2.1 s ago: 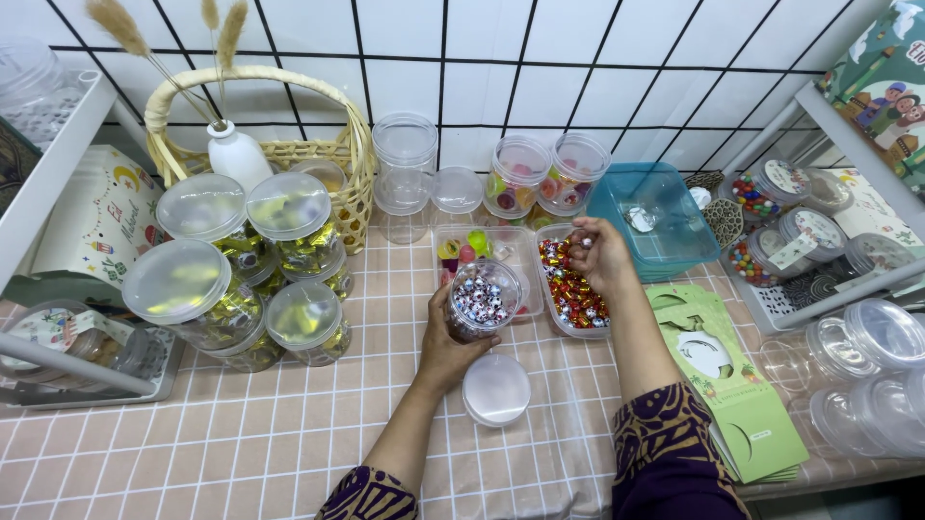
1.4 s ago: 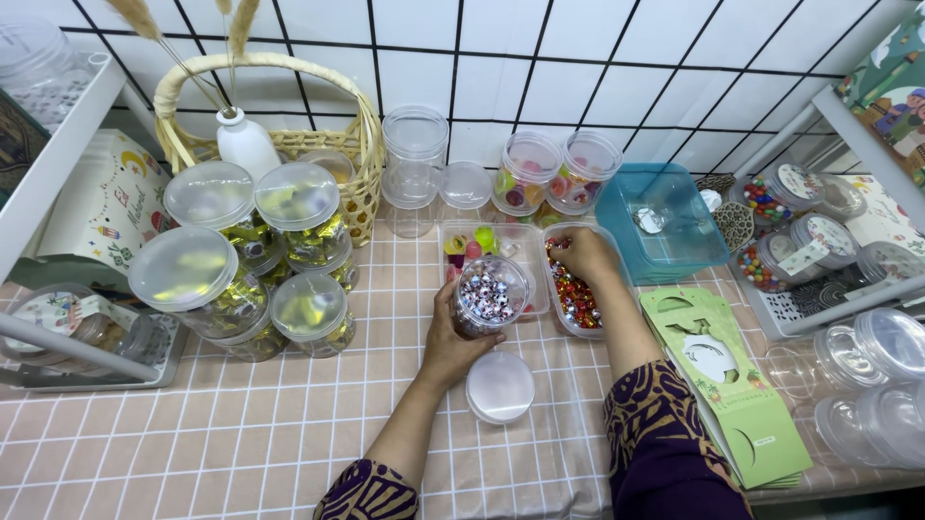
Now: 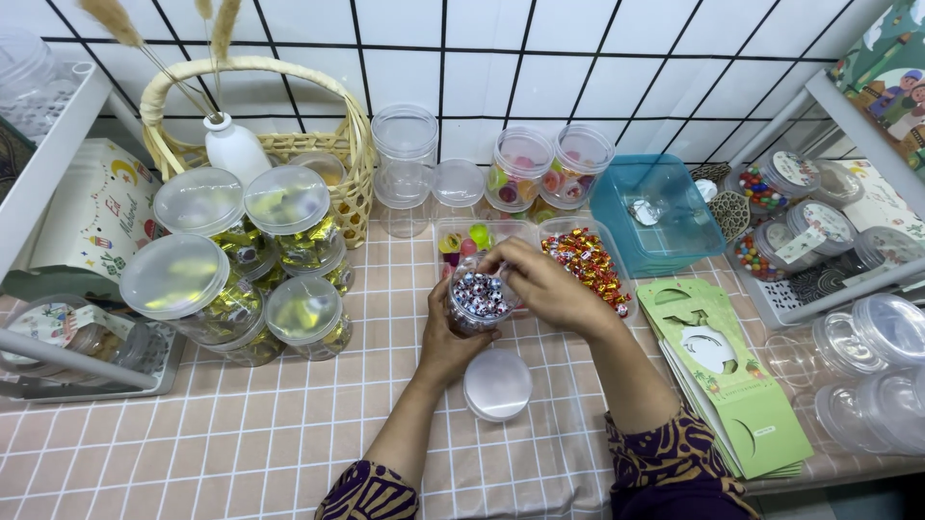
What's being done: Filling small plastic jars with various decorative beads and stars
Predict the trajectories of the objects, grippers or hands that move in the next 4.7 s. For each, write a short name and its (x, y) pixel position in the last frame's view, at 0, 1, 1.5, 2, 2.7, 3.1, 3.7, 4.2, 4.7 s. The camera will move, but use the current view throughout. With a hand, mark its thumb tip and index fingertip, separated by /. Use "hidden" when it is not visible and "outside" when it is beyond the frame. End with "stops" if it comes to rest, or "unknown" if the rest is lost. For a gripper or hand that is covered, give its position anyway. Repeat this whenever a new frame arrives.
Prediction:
right hand: (507, 269)/(483, 265) (569, 258)/(566, 248) (556, 259)/(557, 250) (549, 238)/(550, 225) (599, 310)/(599, 309) (588, 311)/(591, 311) (591, 316)/(587, 308) (558, 269)/(551, 250) (481, 286)/(469, 270)

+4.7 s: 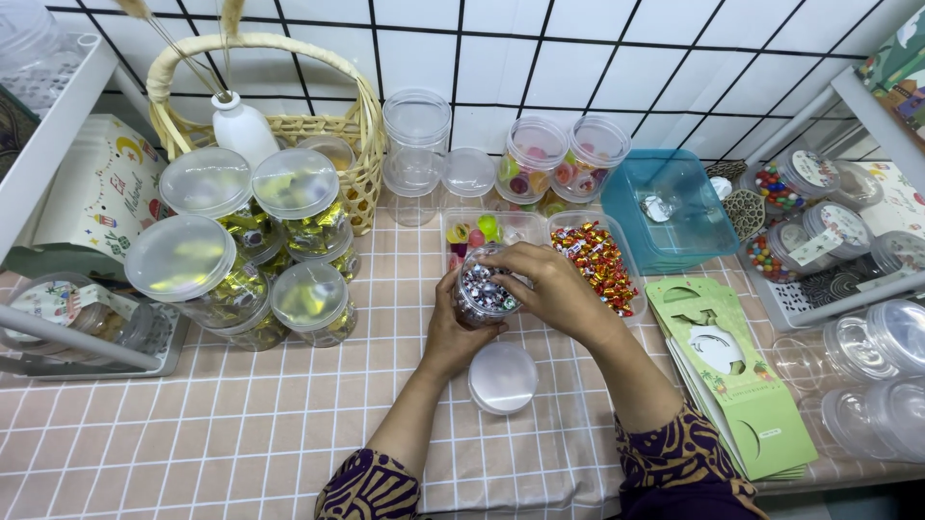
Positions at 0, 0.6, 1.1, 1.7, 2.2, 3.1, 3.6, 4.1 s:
right hand: (490, 278)/(479, 262) (584, 303)/(579, 302) (590, 288)/(590, 280) (594, 297)/(601, 297) (599, 304)/(603, 300) (583, 300)/(575, 307) (577, 308)/(574, 309) (587, 312)/(587, 309)

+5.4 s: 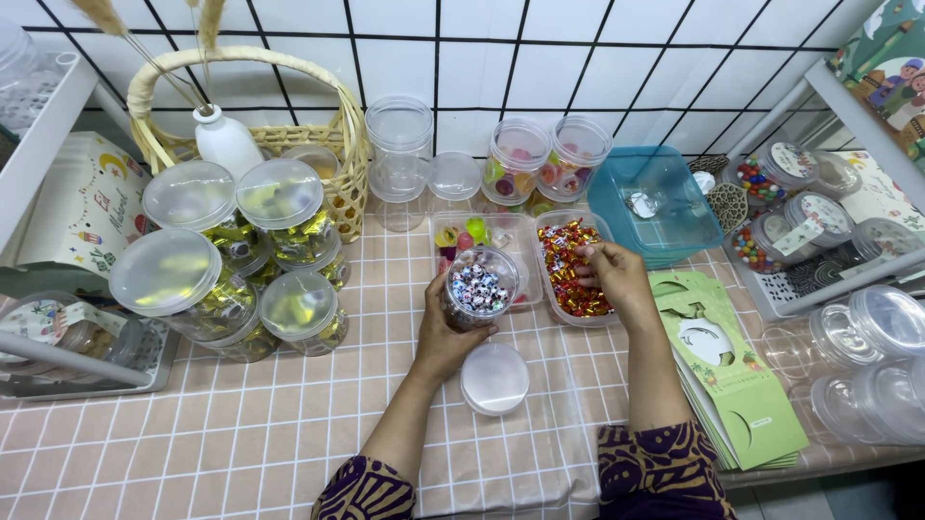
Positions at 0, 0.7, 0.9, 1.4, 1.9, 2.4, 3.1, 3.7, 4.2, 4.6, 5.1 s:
clear jar of silver-wrapped pieces: (478, 289) (438, 280) (434, 276) (435, 281) (473, 296) (475, 303) (469, 303) (468, 300) (468, 317) (465, 302) (471, 313)
clear round screw lid: hidden (499, 274) (502, 272) (496, 264) (482, 279) (496, 281) (491, 290) (494, 284) (487, 298) (482, 281) (488, 296)
left hand: (502, 331)/(450, 270) (477, 315)/(409, 270) (474, 309)/(404, 269) (476, 317)/(409, 273) (490, 323)/(447, 272) (488, 345)/(451, 277) (446, 320)/(456, 269) (460, 336)/(451, 265) (432, 315)/(473, 332) (438, 316)/(465, 302) (431, 318)/(472, 322)
right hand: (587, 250)/(577, 249) (489, 322)/(496, 307) (484, 282)/(499, 256) (482, 274)/(491, 239) (456, 307)/(450, 261) (479, 319)/(465, 256) (473, 320)/(465, 261) (475, 315)/(466, 261) (468, 334)/(455, 281) (472, 329)/(480, 242) (485, 345)/(468, 280)

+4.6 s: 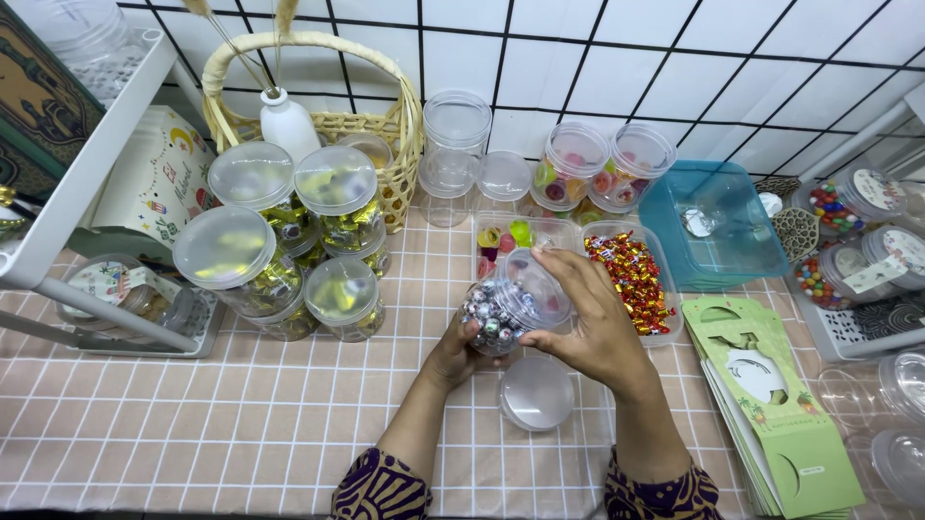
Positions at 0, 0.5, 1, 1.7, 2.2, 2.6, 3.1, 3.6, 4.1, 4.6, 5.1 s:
clear jar of silver-wrapped pieces: (509, 308) (513, 320) (515, 309) (492, 290) (513, 302) (523, 311) (521, 318) (521, 314) (460, 278) (434, 270) (473, 313)
clear round screw lid: (533, 290) (538, 307) (533, 293) (505, 270) (536, 289) (549, 303) (557, 317) (558, 309) (469, 257) (434, 255) (476, 306)
empty clear jar without lid: (454, 139) (454, 139) (454, 139) (454, 139) (454, 139) (454, 139) (454, 139) (454, 139) (454, 139) (454, 139) (463, 175)
left hand: (478, 318)/(506, 307) (468, 319)/(509, 328) (485, 329)/(511, 299) (473, 324)/(488, 295) (513, 349)/(486, 277) (501, 350)/(502, 280) (495, 339)/(499, 280) (510, 358)/(487, 285) (487, 317)/(425, 269) (476, 293)/(403, 277) (510, 348)/(439, 292)
right hand: (516, 338)/(534, 249) (528, 356)/(517, 287) (520, 341)/(522, 259) (568, 291)/(565, 238) (512, 323)/(511, 261) (558, 317)/(553, 259) (537, 362)/(530, 275) (535, 341)/(550, 263) (519, 215)/(533, 177) (441, 175)/(478, 104) (471, 197)/(506, 164)

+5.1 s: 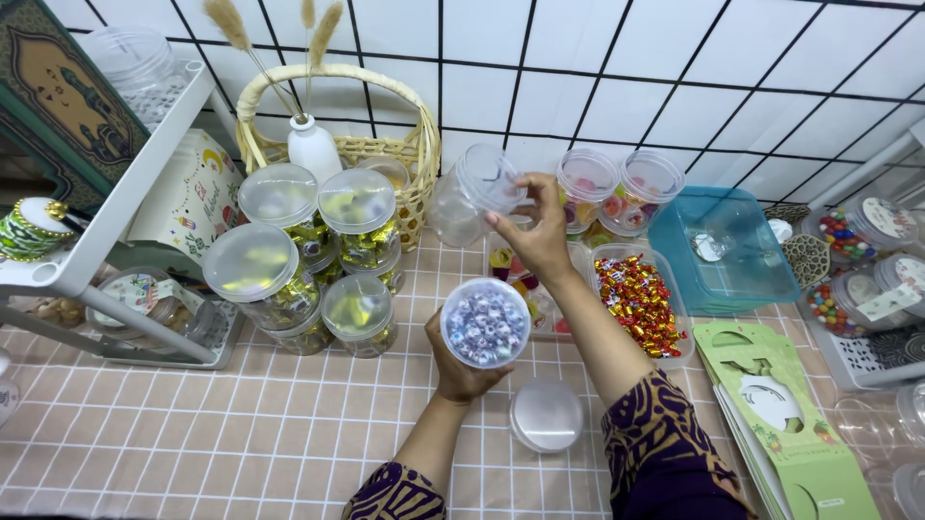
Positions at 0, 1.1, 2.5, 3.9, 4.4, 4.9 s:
clear jar of silver-wrapped pieces: (483, 329) (498, 333) (502, 324) (518, 209) (508, 214) (499, 222)
clear round screw lid: (486, 322) (501, 327) (505, 314) (524, 202) (514, 204) hidden
empty clear jar without lid: (474, 195) (436, 282) stops
empty clear jar with lid: hidden (506, 202) (468, 171) stops
left hand: (519, 365)/(450, 309) (520, 377)/(464, 310) (519, 371)/(464, 309) (518, 333)/(490, 302) (513, 332)/(491, 304) (511, 331)/(491, 303)
right hand: (482, 216)/(515, 185) (494, 221)/(517, 185) (481, 203)/(499, 149) (510, 236)/(515, 177) (502, 234)/(505, 183) (484, 191)/(506, 150)

